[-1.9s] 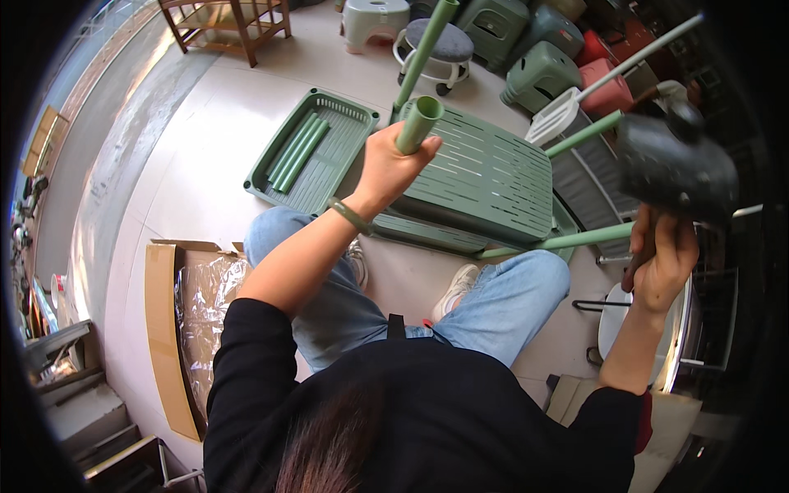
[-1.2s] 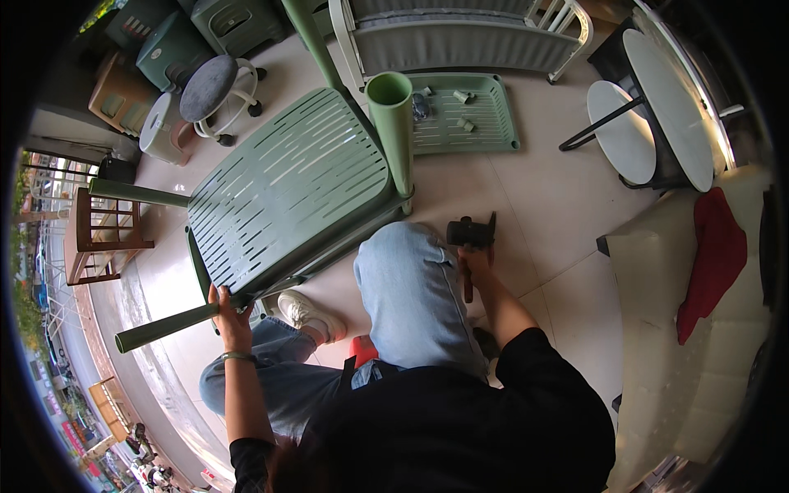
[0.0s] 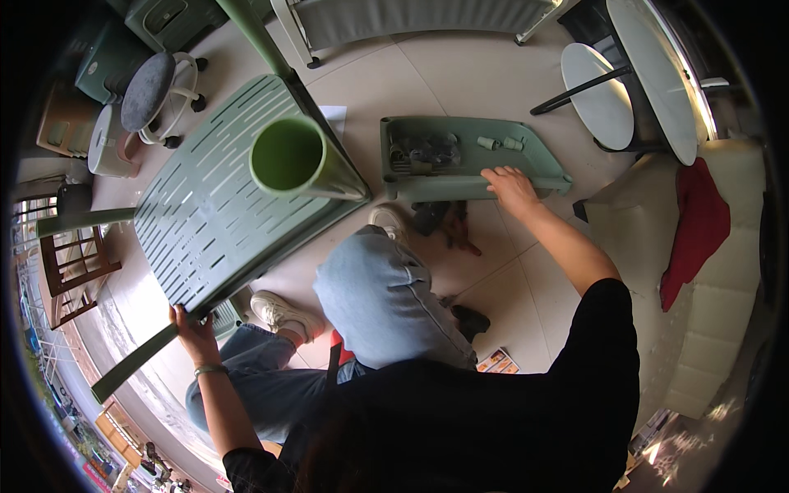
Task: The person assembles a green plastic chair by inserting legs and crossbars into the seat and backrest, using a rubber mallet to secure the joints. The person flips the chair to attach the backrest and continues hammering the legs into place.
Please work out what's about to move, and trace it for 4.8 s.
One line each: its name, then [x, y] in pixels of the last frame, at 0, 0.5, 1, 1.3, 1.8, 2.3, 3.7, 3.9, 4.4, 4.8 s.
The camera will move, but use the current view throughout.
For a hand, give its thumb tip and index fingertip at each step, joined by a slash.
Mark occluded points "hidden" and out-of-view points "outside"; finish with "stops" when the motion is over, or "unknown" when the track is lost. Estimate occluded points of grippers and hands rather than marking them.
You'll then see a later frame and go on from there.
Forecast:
green slotted plastic tray: [472, 158] [497, 224] [472, 203] [472, 189] [464, 143] [465, 131] [335, 94] [145, 74] hidden [29, 237]
bag of black caster wheels: [425, 150] [458, 199] [431, 182] hidden hidden hidden [423, 149] stops
small green plastic connector: [512, 144] hidden hidden hidden hidden hidden [596, 372] [596, 372] hidden hidden
right hand: [491, 186]/[485, 176] [515, 231]/[516, 218] [495, 208]/[492, 191] [482, 193]/[496, 181] [470, 118]/[498, 121] [493, 85]/[499, 106] unknown

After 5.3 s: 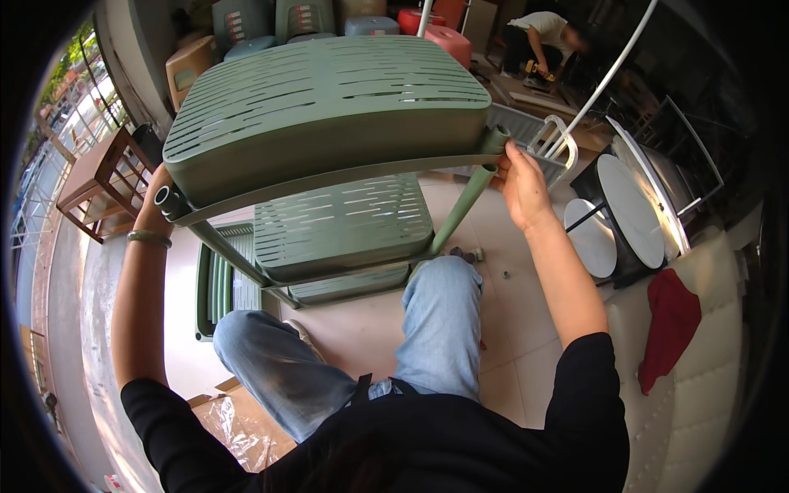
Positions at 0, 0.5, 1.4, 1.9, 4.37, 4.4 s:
green slotted plastic tray: [327, 117] [330, 124] [339, 126] [402, 103] [254, 122] [251, 124]
left hand: [182, 150]/[196, 152] [180, 156]/[192, 153] [167, 153]/[181, 151] [460, 146]/[490, 120] [219, 208]/[217, 179] [220, 208]/[219, 181]
right hand: [509, 140]/[487, 142] [512, 156]/[494, 151] [494, 175]/[493, 142] [472, 177]/[473, 155] [183, 195]/[168, 198] [186, 191]/[170, 194]

